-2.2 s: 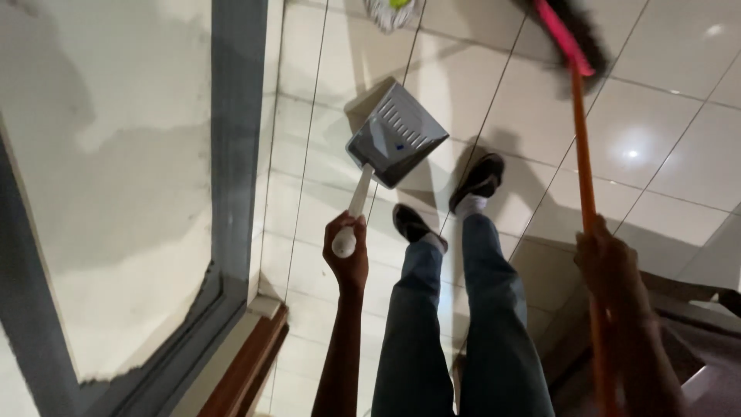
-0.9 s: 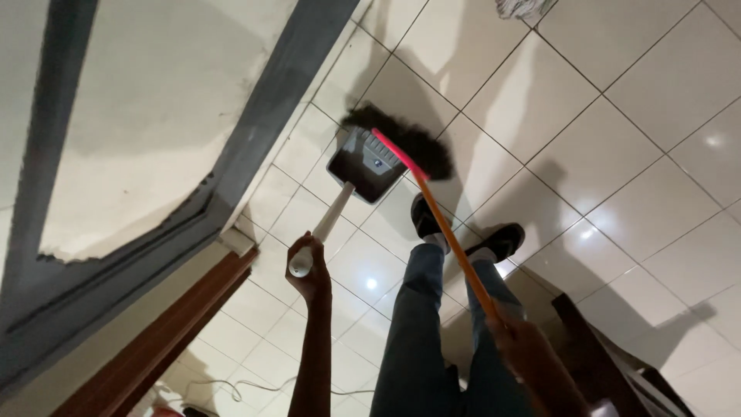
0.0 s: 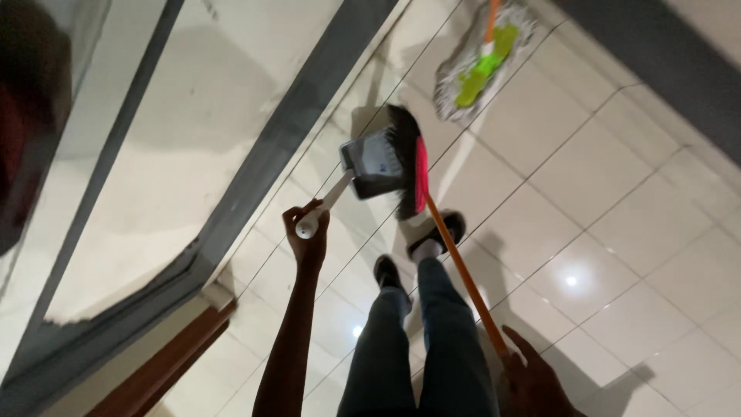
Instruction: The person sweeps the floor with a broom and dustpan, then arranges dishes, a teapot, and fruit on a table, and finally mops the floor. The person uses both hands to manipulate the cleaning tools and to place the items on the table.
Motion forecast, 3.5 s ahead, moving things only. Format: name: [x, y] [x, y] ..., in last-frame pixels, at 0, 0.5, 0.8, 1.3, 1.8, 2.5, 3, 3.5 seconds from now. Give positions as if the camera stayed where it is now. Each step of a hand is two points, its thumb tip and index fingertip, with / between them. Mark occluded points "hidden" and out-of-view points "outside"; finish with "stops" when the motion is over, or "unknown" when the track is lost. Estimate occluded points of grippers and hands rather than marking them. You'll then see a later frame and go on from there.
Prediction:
broom with orange handle and pink head: [426, 195] [545, 178] [563, 148] [548, 41] [528, 34] stops
grey dustpan with white handle: [373, 166] [415, 120] [430, 68] outside outside outside [423, 2] [420, 2]
left hand: [325, 212]/[310, 209] [370, 93]/[346, 79] outside outside outside outside outside outside
right hand: [502, 363]/[498, 341] [604, 266]/[575, 263] [635, 116]/[606, 134] outside outside outside [561, 113]/[539, 134] [568, 136]/[548, 153]

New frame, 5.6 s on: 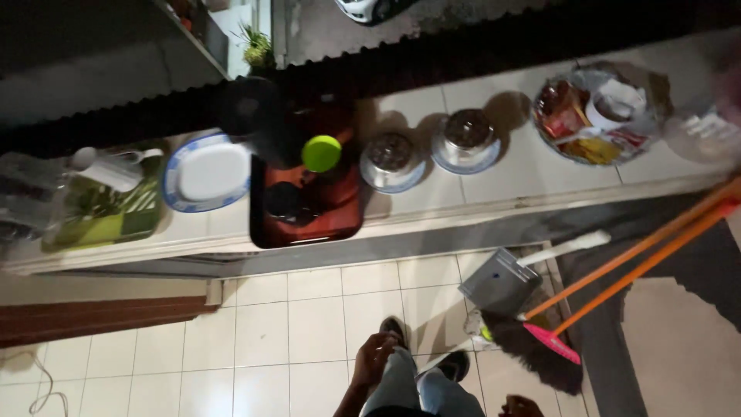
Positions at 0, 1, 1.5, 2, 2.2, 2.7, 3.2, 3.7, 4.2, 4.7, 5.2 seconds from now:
metal-lidded cup on blue-rimmed saucer: [467, 139] [467, 139] [477, 133] [486, 145] [498, 151] [500, 158] [504, 194] [523, 285] outside outside outside
left hand: [389, 340]/[390, 335] [447, 191]/[437, 177] [460, 180]/[451, 163] [463, 176]/[455, 172] [462, 171]/[457, 163] [464, 160]/[465, 156] [465, 203]/[462, 196] [476, 276]/[475, 268] [507, 409]/[508, 394] outside outside
right hand: [505, 392]/[504, 393] [513, 189]/[523, 179] [507, 150]/[512, 147] [512, 165]/[518, 159] [526, 170]/[530, 164] [526, 171]/[531, 169] [534, 207]/[535, 204] [552, 309]/[551, 304] outside outside outside

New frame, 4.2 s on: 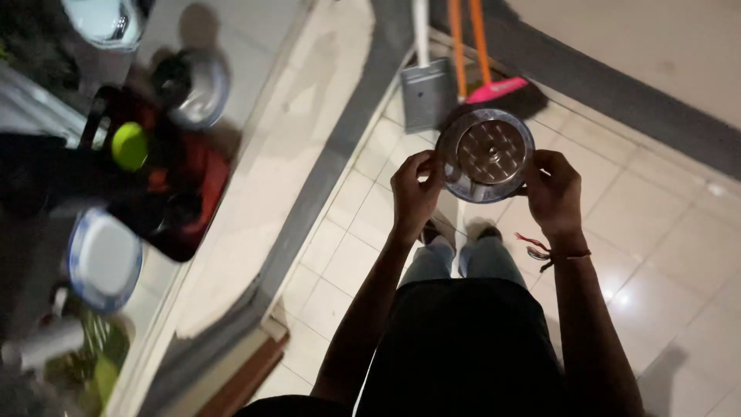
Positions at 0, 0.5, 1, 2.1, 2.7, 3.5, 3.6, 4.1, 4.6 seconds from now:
metal-lidded cup on blue-rimmed saucer: [486, 153] [670, 274] outside outside outside outside outside outside outside
left hand: [442, 161]/[437, 152] [604, 247]/[604, 235] outside outside outside outside outside outside outside
right hand: [526, 163]/[526, 158] [694, 299]/[689, 294] outside outside outside outside outside outside outside

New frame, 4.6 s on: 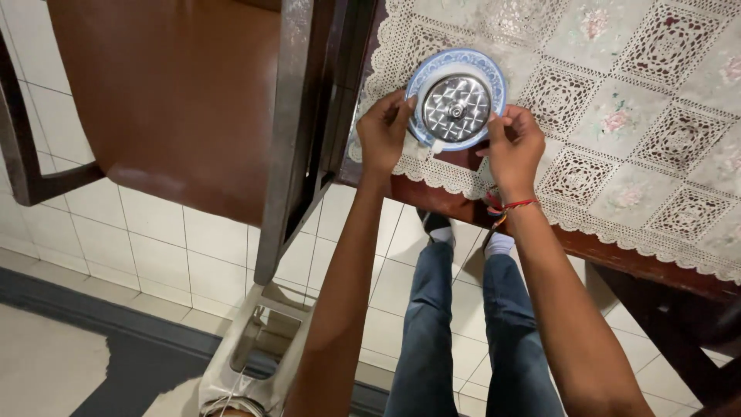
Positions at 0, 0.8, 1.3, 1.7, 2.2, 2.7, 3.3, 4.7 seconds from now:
left hand: [413, 101]/[408, 91] [410, 102]/[404, 89] [405, 190]/[396, 170] [452, 319]/[438, 298] outside outside outside outside
right hand: [491, 115]/[494, 113] [486, 118]/[496, 114] [507, 201]/[526, 188] [541, 351]/[558, 331] outside outside outside outside

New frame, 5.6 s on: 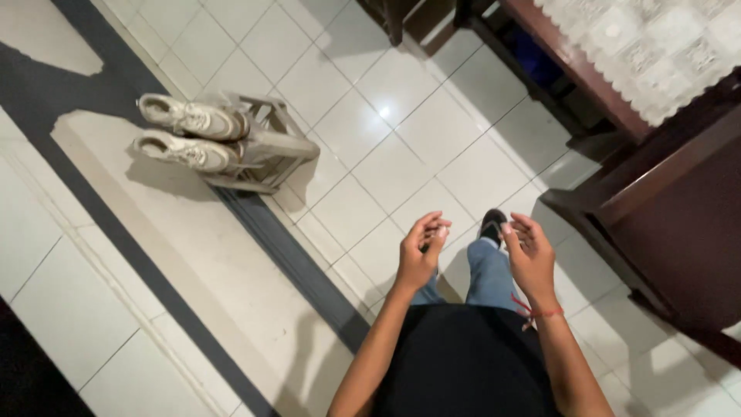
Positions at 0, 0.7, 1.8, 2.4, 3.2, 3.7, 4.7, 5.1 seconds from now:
left hand: [442, 231]/[440, 214] [410, 301]/[403, 284] outside outside outside outside outside outside
right hand: [506, 229]/[511, 216] [478, 279]/[477, 262] outside outside outside outside outside outside

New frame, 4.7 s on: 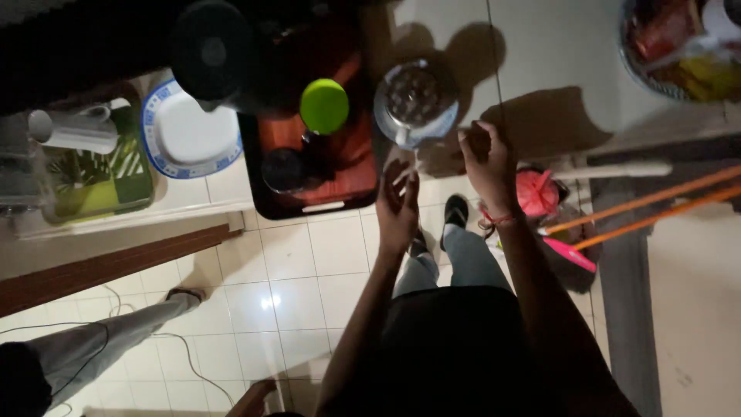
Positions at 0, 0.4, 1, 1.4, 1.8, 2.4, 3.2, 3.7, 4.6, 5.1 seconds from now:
metal-lidded cup on blue-rimmed saucer: [416, 102] [423, 107] [483, 122] [487, 126] [500, 178] [508, 341] outside outside outside outside
left hand: [414, 176]/[400, 159] [415, 164]/[407, 151] [445, 140]/[439, 112] [446, 132]/[441, 116] [458, 169]/[456, 154] [480, 297]/[488, 285] outside outside outside outside
right hand: [461, 136]/[474, 123] [457, 124]/[462, 122] [521, 138]/[528, 136] [524, 139]/[532, 137] [538, 196]/[539, 194] [518, 360]/[520, 359] outside outside outside outside

